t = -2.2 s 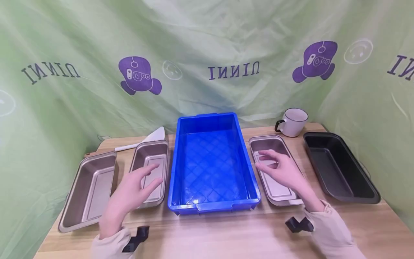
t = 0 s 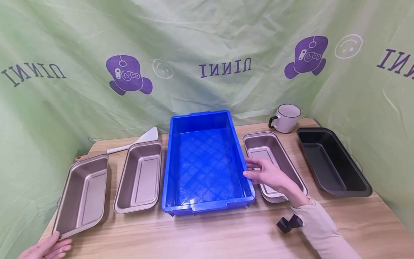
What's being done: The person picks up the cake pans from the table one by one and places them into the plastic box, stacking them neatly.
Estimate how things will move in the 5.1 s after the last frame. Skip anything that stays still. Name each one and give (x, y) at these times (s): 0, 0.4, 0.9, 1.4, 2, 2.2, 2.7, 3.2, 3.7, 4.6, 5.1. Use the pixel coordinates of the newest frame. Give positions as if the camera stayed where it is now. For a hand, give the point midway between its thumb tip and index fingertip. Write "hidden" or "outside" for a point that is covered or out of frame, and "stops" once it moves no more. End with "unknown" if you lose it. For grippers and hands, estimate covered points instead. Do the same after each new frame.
rose-gold metal loaf pan: hidden hidden hidden (84, 166) (125, 135) (138, 132) (172, 130) (192, 138) (202, 145) (209, 153) (210, 155)

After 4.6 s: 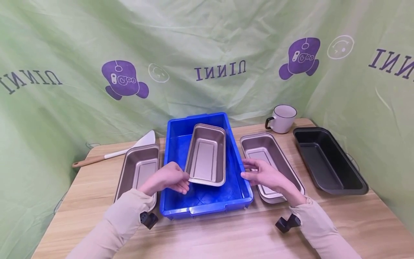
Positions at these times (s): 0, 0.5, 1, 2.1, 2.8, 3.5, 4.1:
left hand: (188, 182) (188, 181) (183, 177) (126, 197) (105, 216) (116, 221) (117, 219)

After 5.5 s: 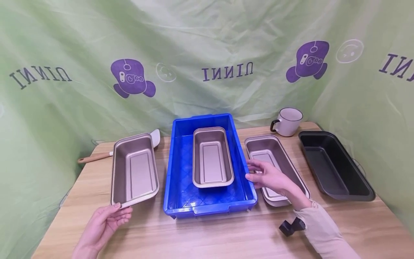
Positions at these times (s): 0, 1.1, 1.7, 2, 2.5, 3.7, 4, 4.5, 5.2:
rose-gold metal loaf pan: (135, 170) (161, 133) (192, 133) (203, 142) (210, 149) (213, 156) stops
left hand: (121, 208) (151, 168) (178, 163) (189, 166) (198, 171) (193, 179) (179, 165) (162, 171) (172, 176)

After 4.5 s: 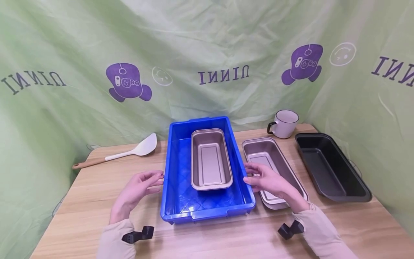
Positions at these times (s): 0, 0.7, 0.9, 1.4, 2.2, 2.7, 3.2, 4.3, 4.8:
left hand: (159, 175) (169, 180) stops
right hand: (243, 172) (244, 172) (244, 172) (243, 172) (286, 165) (309, 179) (305, 204) (297, 207) (296, 207)

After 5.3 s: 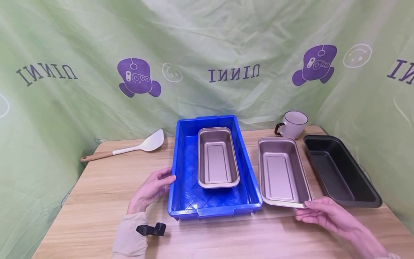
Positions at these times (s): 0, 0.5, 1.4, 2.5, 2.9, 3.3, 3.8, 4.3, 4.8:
rose-gold metal loaf pan: (283, 173) (291, 161) (265, 142) (222, 146) (216, 150) (215, 151) (214, 152) (214, 156) (214, 156)
right hand: (307, 209) (316, 201) (287, 182) (239, 168) (232, 171) (233, 175) (232, 177) (239, 165) (263, 164)

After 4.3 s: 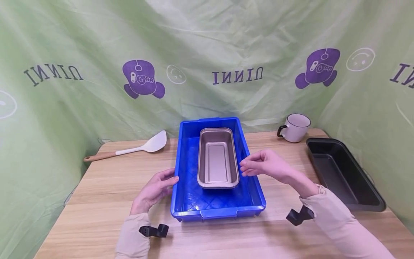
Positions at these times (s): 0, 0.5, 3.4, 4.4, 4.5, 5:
black loaf pan: (343, 173) (343, 173) hidden (330, 173) (329, 173) (328, 169)
right hand: (243, 167) (267, 166) unknown

